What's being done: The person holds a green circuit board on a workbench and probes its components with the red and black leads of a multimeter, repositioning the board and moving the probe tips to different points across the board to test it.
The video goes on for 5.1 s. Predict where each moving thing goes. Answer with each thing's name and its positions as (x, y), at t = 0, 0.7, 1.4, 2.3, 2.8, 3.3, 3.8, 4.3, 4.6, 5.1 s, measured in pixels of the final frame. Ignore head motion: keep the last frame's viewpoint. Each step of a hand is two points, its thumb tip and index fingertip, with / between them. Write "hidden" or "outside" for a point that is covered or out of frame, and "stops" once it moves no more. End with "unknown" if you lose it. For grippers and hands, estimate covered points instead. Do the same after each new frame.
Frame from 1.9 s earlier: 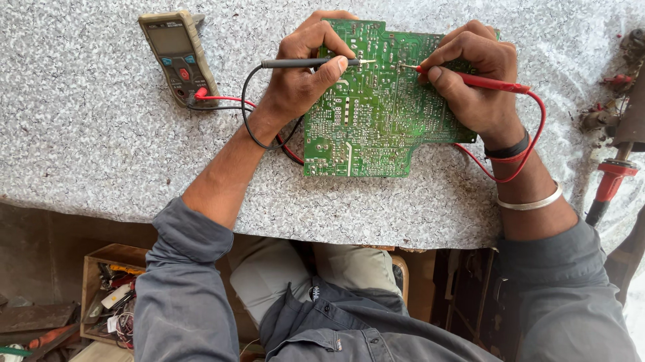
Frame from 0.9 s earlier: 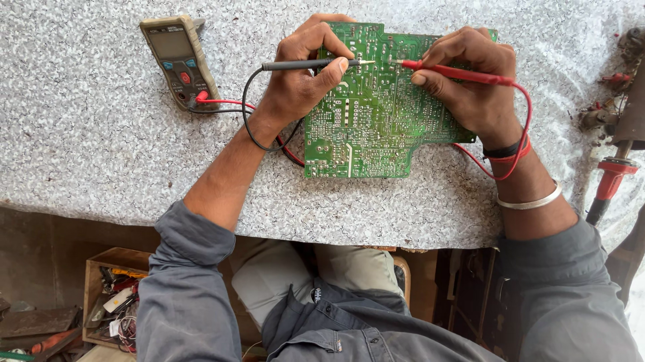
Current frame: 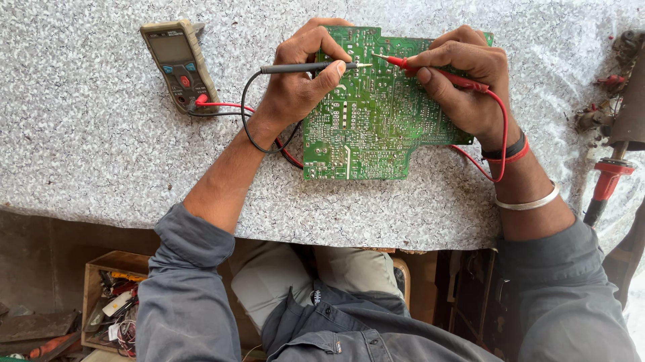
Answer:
red multimeter probe: (436, 73) (442, 70) (441, 69) (434, 64) (436, 65) (437, 65) (440, 68) (449, 76) stops
right hand: (416, 74)/(415, 65) (420, 71)/(418, 58) (419, 71)/(419, 62) (413, 66)/(414, 57) (418, 66)/(416, 56) (417, 63)/(418, 56) (420, 66)/(419, 61) (432, 73)/(427, 73) (437, 77)/(430, 76) (442, 76)/(430, 72)

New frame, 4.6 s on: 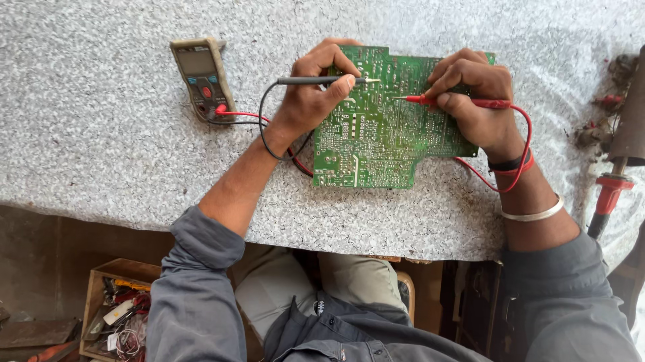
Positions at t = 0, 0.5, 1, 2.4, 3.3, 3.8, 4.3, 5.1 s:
green circuit board: (394, 119) (393, 120) (392, 118) (395, 114) (391, 127) (383, 135) (388, 136) (387, 131)
black multimeter probe: (322, 80) (322, 82) (318, 79) (320, 77) (317, 85) (309, 89) stops
red multimeter probe: (457, 102) (458, 101) (450, 95) (452, 93) (452, 103) (438, 109) (446, 108) (443, 104)
left hand: (352, 81)/(349, 83) (351, 82)/(348, 83) (347, 77)/(344, 85) (350, 75)/(346, 80) (345, 83)/(344, 85) (339, 87)/(337, 92) stops
right hand: (443, 101)/(436, 100) (447, 100)/(437, 97) (433, 94)/(430, 91) (431, 89)/(429, 88) (437, 100)/(432, 96) (424, 106)/(418, 100) (433, 106)/(429, 99) (429, 100)/(424, 96)

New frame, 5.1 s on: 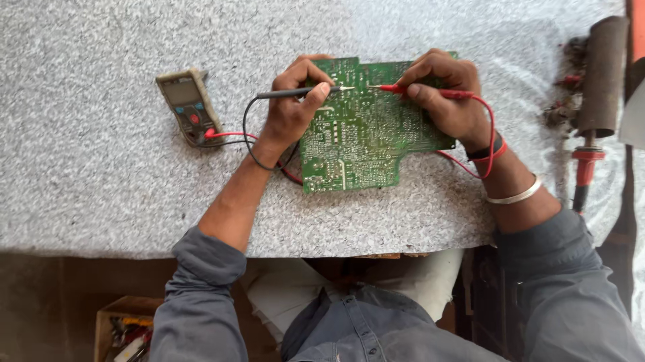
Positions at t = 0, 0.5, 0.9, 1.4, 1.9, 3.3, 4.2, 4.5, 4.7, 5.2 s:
red multimeter probe: (423, 92) (421, 86) (420, 86) (420, 86) (418, 88) (415, 86) (423, 82) (418, 79) (416, 82) (410, 88)
right hand: (410, 89)/(405, 87) (405, 84)/(403, 83) (404, 84)/(402, 81) (401, 85)/(401, 83) (400, 87)/(399, 84) (398, 86)/(396, 81) (408, 78)/(404, 79) (404, 78)/(399, 75) (397, 80)/(396, 75) (393, 92)/(390, 81)

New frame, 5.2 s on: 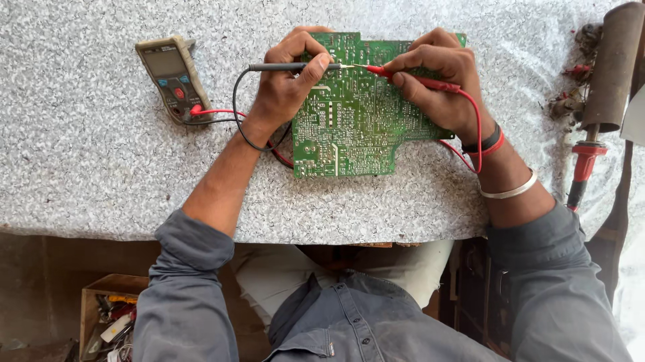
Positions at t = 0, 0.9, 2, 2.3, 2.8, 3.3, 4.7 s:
red multimeter probe: (412, 78) (412, 60) (479, 43) (448, 60) (426, 67) (417, 69) (408, 68)
left hand: (326, 61)/(323, 66) (318, 57)/(307, 65) (321, 57)/(310, 17) (321, 58)/(304, 8) (322, 55)/(306, 5) (317, 62)/(310, 1) (316, 71)/(317, 10)
right hand: (394, 82)/(391, 69) (396, 63)/(400, 51) (455, 23)/(442, 22) (416, 47)/(417, 42) (396, 70)/(406, 67) (400, 69)/(398, 65) (400, 76)/(393, 63)

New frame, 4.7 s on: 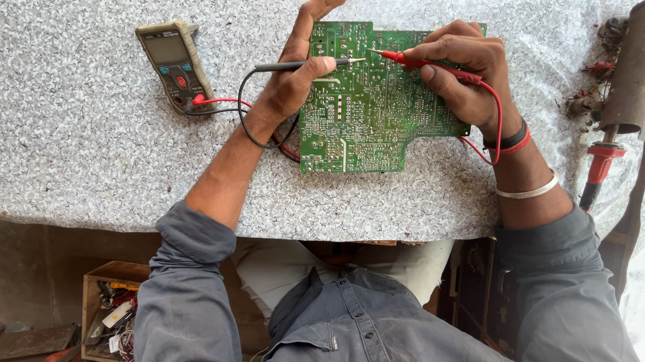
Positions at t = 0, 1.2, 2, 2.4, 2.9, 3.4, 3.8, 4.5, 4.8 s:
red multimeter probe: (429, 66) (429, 61) (429, 60) (434, 72) (433, 59) (430, 57) (445, 61) (439, 65) (436, 61)
left hand: (331, 67)/(334, 2) (331, 65)/outside (331, 64)/(340, 0) (332, 62)/(339, 0) (331, 54)/(342, 8) (331, 59)/(339, 6) stops
right hand: (421, 75)/(413, 60) (420, 66)/(412, 55) (423, 64)/(414, 48) (429, 77)/(418, 62) (423, 62)/(418, 50) (425, 60)/(417, 46) (437, 61)/(426, 52) (431, 63)/(423, 59) (424, 61)/(418, 52)

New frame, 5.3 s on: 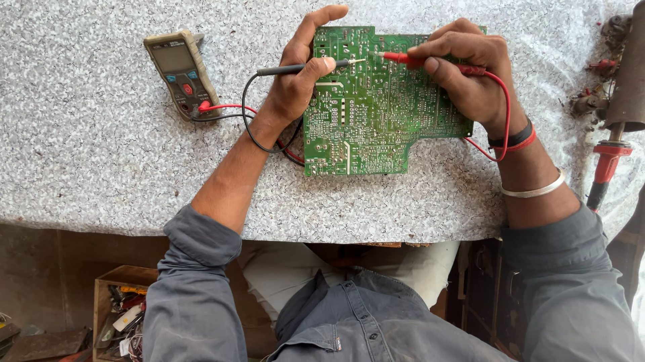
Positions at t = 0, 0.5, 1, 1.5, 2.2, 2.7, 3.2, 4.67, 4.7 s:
green circuit board: (386, 101) (386, 101) (389, 102) (390, 107) (393, 109) (396, 110) (392, 108) (387, 99) (387, 99)
red multimeter probe: (432, 63) (436, 69) (435, 64) (437, 67) (450, 76) (449, 76) (444, 75) (440, 45) (439, 45)
left hand: (331, 66)/(343, 14) (332, 62)/(343, 14) (331, 61)/(349, 23) (330, 61)/(351, 31) (333, 62)/(353, 32) (332, 63)/(348, 12) (333, 62)/outside (331, 44)/(346, 15) (331, 44)/(346, 15)
right hand: (426, 64)/(420, 57) (429, 66)/(418, 61) (430, 66)/(416, 55) (433, 70)/(419, 58) (448, 82)/(430, 71) (448, 83)/(429, 73) (438, 80)/(423, 70) (436, 46)/(425, 21) (438, 47)/(426, 21)

